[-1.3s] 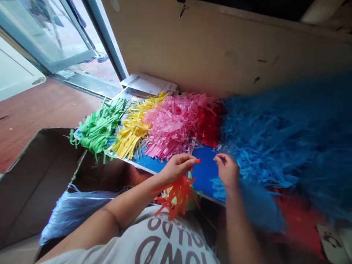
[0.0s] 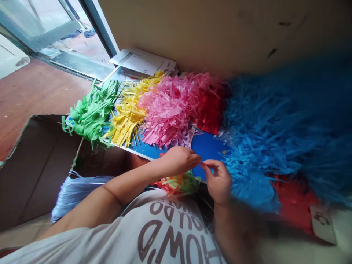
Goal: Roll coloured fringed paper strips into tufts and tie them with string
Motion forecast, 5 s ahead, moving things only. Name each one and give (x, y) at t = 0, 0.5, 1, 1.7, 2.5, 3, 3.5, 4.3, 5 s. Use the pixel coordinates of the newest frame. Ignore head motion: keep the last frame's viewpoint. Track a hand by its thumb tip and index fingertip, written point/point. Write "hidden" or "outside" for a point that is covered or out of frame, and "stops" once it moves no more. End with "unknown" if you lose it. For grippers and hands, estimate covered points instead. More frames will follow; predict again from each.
orange fringed paper tuft: (169, 181) (168, 182) (170, 182) (181, 195) (184, 208) (177, 199) (197, 209) (188, 186) (185, 178)
white string: hidden hidden hidden hidden (216, 209) (240, 233) (236, 198) (207, 175) (222, 179)
left hand: (201, 163)/(200, 165) (201, 166)/(201, 167) (199, 165)/(200, 167) (209, 177)/(209, 175) (225, 221)/(221, 223) (202, 196)/(201, 198) (229, 198)/(224, 195) (206, 168)/(201, 166) (215, 191)/(213, 189)
right hand: (203, 166)/(205, 165) (204, 168)/(207, 168) (204, 168)/(205, 166) (213, 176)/(210, 177) (216, 204)/(214, 204) unknown

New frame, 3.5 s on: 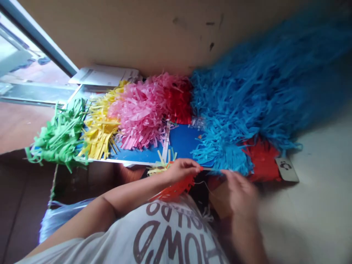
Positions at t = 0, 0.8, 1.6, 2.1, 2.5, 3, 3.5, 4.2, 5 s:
orange fringed paper tuft: (175, 189) (162, 172) (163, 168) (168, 188) stops
blue fringed paper tuft: hidden hidden hidden hidden (198, 110) (178, 125) (168, 172) (176, 166) (170, 172)
white string: (209, 171) (182, 160) (197, 160) (206, 157) (213, 155) (221, 152) (182, 144) (189, 146) (193, 148)
left hand: (202, 173)/(200, 173) (176, 153)/(176, 154) (193, 172)/(191, 171) (198, 130)/(197, 133) (202, 106)/(200, 109) (192, 130)/(191, 129) (173, 153)/(173, 154) (176, 156)/(177, 159) (175, 154)/(174, 156)
right hand: (228, 174)/(222, 171) (183, 165)/(179, 170) (207, 166)/(202, 167) unknown

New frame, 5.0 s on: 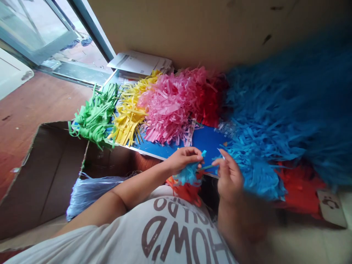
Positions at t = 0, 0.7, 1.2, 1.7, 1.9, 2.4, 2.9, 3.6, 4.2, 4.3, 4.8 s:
blue fringed paper tuft: (190, 172) (193, 171) (190, 159) (196, 171) stops
red fringed paper strip: hidden hidden hidden hidden hidden (209, 96) (210, 93) (214, 78) (223, 30) (230, 45) (212, 108)
white string: (223, 155) (203, 154) (249, 193) (227, 207) hidden hidden hidden hidden hidden hidden hidden
left hand: (205, 159)/(201, 159) (208, 164)/(204, 164) (214, 191)/(212, 188) (230, 122)/(227, 125) (219, 94)/(216, 94) (206, 94)/(204, 96) (209, 92)/(205, 90) (213, 54)/(213, 58) outside (225, 12)/(223, 12) (197, 102)/(202, 104)
right hand: (219, 162)/(217, 154) (210, 166)/(211, 155) unknown

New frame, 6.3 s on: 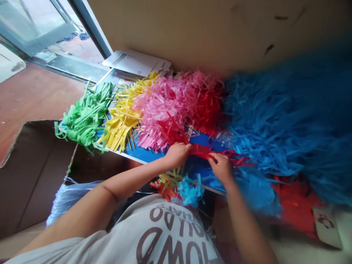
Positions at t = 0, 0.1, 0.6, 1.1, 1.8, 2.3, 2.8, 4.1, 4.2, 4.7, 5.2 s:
left hand: (190, 152)/(191, 149) (190, 149)/(191, 146) (190, 147)/(187, 147) (190, 147)/(186, 147) (194, 154)/(192, 153) (188, 146)/(186, 149) (189, 144)/(187, 146) (193, 145)/(192, 147) stops
right hand: (209, 156)/(206, 155) (210, 153)/(208, 154) (205, 148)/(207, 152) (205, 146)/(208, 151) (207, 152)/(206, 154) (206, 153)/(204, 153) (208, 148)/(209, 152) (205, 148)/(204, 150) (208, 150)/(205, 151) (212, 153)/(212, 157) (211, 151)/(210, 153)

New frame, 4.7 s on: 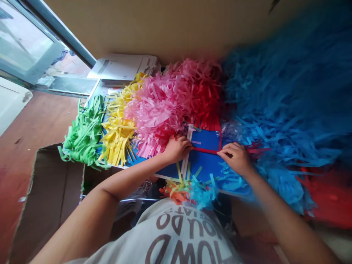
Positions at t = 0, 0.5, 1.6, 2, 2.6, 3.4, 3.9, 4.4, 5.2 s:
red fringed paper strip: (205, 150) (206, 150) (204, 149) (203, 148) (204, 147) (192, 193) (191, 195) (170, 169) (186, 180)
left hand: (192, 147)/(191, 148) (195, 148)/(195, 146) (194, 148)/(192, 148) (193, 146)/(192, 145) (201, 148)/(198, 149) (192, 171)/(195, 167) (199, 182)/(202, 177) (164, 141)/(165, 141) (200, 175)/(200, 172)
right hand: (218, 151)/(219, 155) (217, 150)/(217, 151) (215, 148)/(215, 151) (215, 147)/(217, 151) (206, 146)/(207, 149) (201, 176)/(202, 168) (202, 173)/(206, 166) (232, 140)/(229, 139) (207, 173)/(212, 166)

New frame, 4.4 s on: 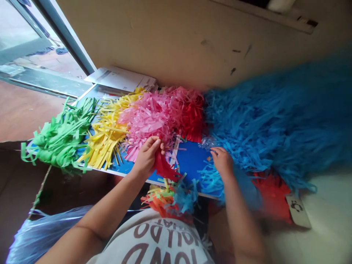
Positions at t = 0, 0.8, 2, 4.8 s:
red fringed paper strip: (164, 165) (175, 177) (180, 180) (178, 209)
left hand: (163, 140)/(161, 143) (188, 169)/(187, 169) (191, 179)/(190, 179) (202, 208)/(196, 209)
right hand: (210, 150)/(208, 150) (193, 170)/(196, 167) (195, 178)/(196, 176) outside

